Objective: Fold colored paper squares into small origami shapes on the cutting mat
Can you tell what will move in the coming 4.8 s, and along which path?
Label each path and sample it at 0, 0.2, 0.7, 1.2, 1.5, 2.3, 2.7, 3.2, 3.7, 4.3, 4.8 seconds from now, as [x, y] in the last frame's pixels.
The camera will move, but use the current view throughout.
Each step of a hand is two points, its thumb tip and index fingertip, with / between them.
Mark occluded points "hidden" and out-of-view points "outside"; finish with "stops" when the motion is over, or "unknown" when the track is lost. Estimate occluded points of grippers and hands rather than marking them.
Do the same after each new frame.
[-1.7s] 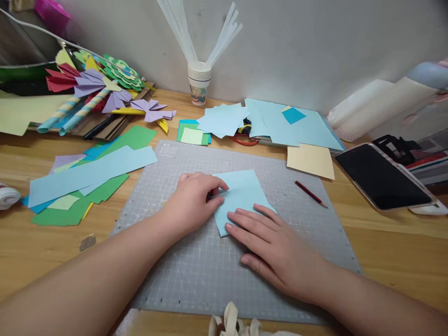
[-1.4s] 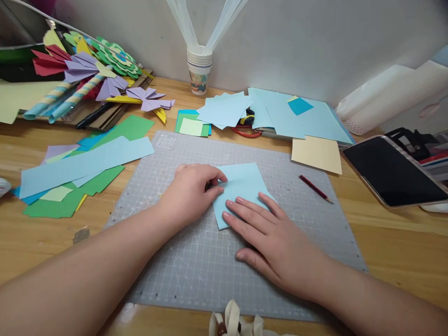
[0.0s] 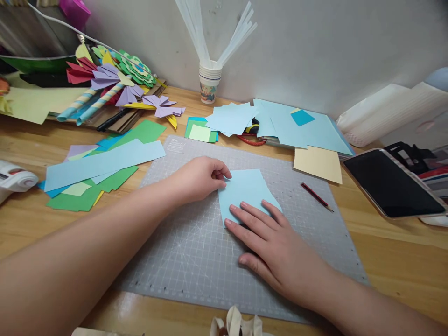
left hand: [224, 184]/[229, 182] [223, 176]/[226, 174] [226, 183]/[225, 181] [224, 184]/[223, 181] [224, 184]/[222, 181] [224, 184]/[222, 181] [224, 183]/[222, 180] [223, 183]/[222, 181] [228, 196]/[220, 178] [227, 194]/[219, 177] [251, 228]/[265, 222]
right hand: [241, 252]/[225, 226] [240, 253]/[225, 225] [240, 253]/[224, 226] [242, 253]/[225, 227] [240, 254]/[223, 228] [239, 254]/[224, 228] [238, 251]/[224, 232] [238, 252]/[224, 233] [241, 246]/[228, 232] [297, 231]/[278, 222] [285, 217]/[287, 232]

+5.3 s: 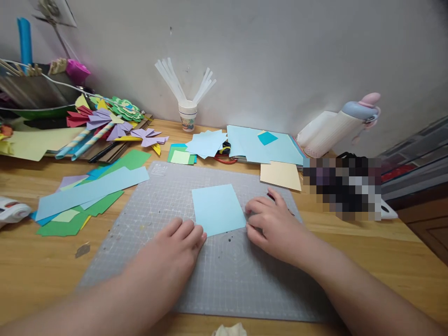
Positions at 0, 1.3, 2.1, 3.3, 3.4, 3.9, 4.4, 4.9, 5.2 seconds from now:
light blue paper sheet: [218, 209] [224, 209] [224, 216] [226, 214] [223, 212] stops
left hand: [187, 263]/[204, 251] [210, 197]/[201, 207] [207, 201]/[201, 195] [208, 199]/[202, 207] [206, 196]/[200, 205] [207, 196]/[200, 204] [207, 197]/[202, 204] [208, 197]/[202, 209] [207, 198]/[200, 209]
right hand: [251, 224]/[257, 240] [238, 206]/[227, 199] [240, 204]/[227, 203] [243, 204]/[231, 200] [241, 204]/[231, 198] [240, 205]/[230, 202] [240, 203]/[229, 201] stops

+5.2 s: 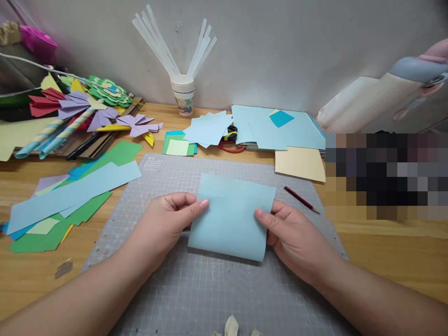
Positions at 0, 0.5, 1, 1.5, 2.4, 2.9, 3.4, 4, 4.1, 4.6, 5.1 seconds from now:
light blue paper sheet: [231, 217] [229, 216] [228, 216] [223, 216] [223, 218] [223, 219] [237, 221] [235, 234] [234, 237] [233, 260] [226, 259]
left hand: [210, 201]/[202, 215] [210, 200]/[198, 210] [212, 217]/[220, 218] [206, 214]/[213, 216] [206, 215]/[214, 216] [213, 238]/[202, 221] [199, 193]/[219, 214] [221, 220]/[223, 215] [221, 220]/[224, 217] [199, 195]/[212, 198] [222, 231]/[218, 206]
right hand: [253, 208]/[239, 198] [253, 206]/[239, 198] [254, 190]/[255, 164] [218, 293]/[204, 284] [285, 268]/[261, 248] [238, 221]/[237, 190] [257, 223]/[244, 210] [253, 224]/[243, 210] [253, 224]/[242, 212] [255, 225]/[252, 223] [263, 225]/[250, 210]

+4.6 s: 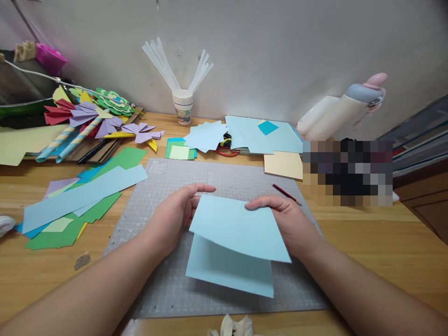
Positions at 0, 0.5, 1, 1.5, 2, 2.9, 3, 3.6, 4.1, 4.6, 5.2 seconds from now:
light blue paper sheet: [235, 238] [230, 238] [234, 245] [237, 263] [237, 278] [237, 264] [238, 268] [214, 213] [229, 220] [226, 206] [231, 222]
left hand: [206, 189]/[215, 193] [226, 215]/[221, 198] [235, 224]/[227, 226] [235, 235]/[232, 239] [230, 244]/[230, 251] [235, 233]/[227, 242] [236, 236]/[229, 244] [202, 187]/[193, 195] [225, 222]/[220, 187] [190, 188]/[188, 166] [210, 206]/[216, 199]
right hand: [251, 209]/[249, 208] [257, 208]/[247, 200] [249, 228]/[247, 226] [246, 238]/[244, 247] [239, 248]/[240, 254] [244, 230]/[239, 232] [243, 234]/[240, 239] [259, 196]/[259, 203] [249, 215]/[243, 220] [257, 195]/[258, 197] [258, 195]/[257, 189]

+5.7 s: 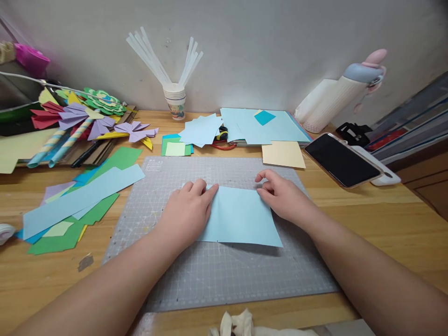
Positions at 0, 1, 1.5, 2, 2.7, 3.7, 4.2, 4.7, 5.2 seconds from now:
light blue paper sheet: [230, 216] [225, 214] [207, 215] [198, 215] [211, 197] hidden hidden hidden hidden
light blue torn paper square: hidden hidden [256, 220] [253, 134] [210, 122] hidden hidden hidden hidden
stack of light blue paper squares: [201, 130] [201, 130] [201, 130] [201, 130] [201, 130] [200, 127] [215, 126] [219, 174] [220, 182]
right hand: [261, 193]/[259, 187] [268, 208]/[270, 198] [278, 225]/[276, 215] [272, 149]/[268, 135] [219, 165]/[219, 152] [215, 114]/[218, 113] [226, 128]/[239, 97] [244, 176]/[242, 166] [229, 191]/[224, 184]

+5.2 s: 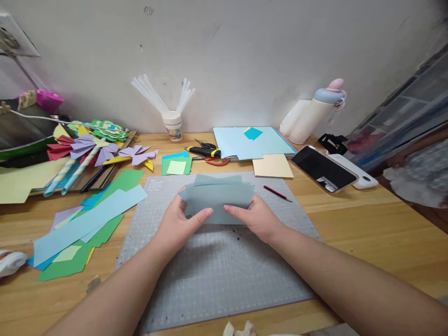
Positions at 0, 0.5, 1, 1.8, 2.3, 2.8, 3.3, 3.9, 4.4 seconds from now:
stack of light blue paper squares: [217, 198] [223, 201] [222, 202] [224, 197] [224, 196] [239, 188] [242, 179] [231, 182] [217, 172]
stack of green and teal paper squares: [177, 165] [177, 165] [177, 165] [177, 165] [174, 164] [193, 176] [224, 196] [226, 198] [220, 192]
left hand: [212, 206]/[202, 185] [212, 200]/[204, 184] [211, 209]/[205, 185] [174, 156]/[172, 152] [177, 155]/[175, 153] unknown
right hand: [224, 206]/[220, 199] [223, 203]/[221, 194] [223, 206]/[220, 200] [228, 198]/[225, 195] [227, 198]/[225, 196] [235, 191]/[230, 189] [229, 202]/[224, 197] [226, 206]/[223, 195] [229, 204]/[225, 193]

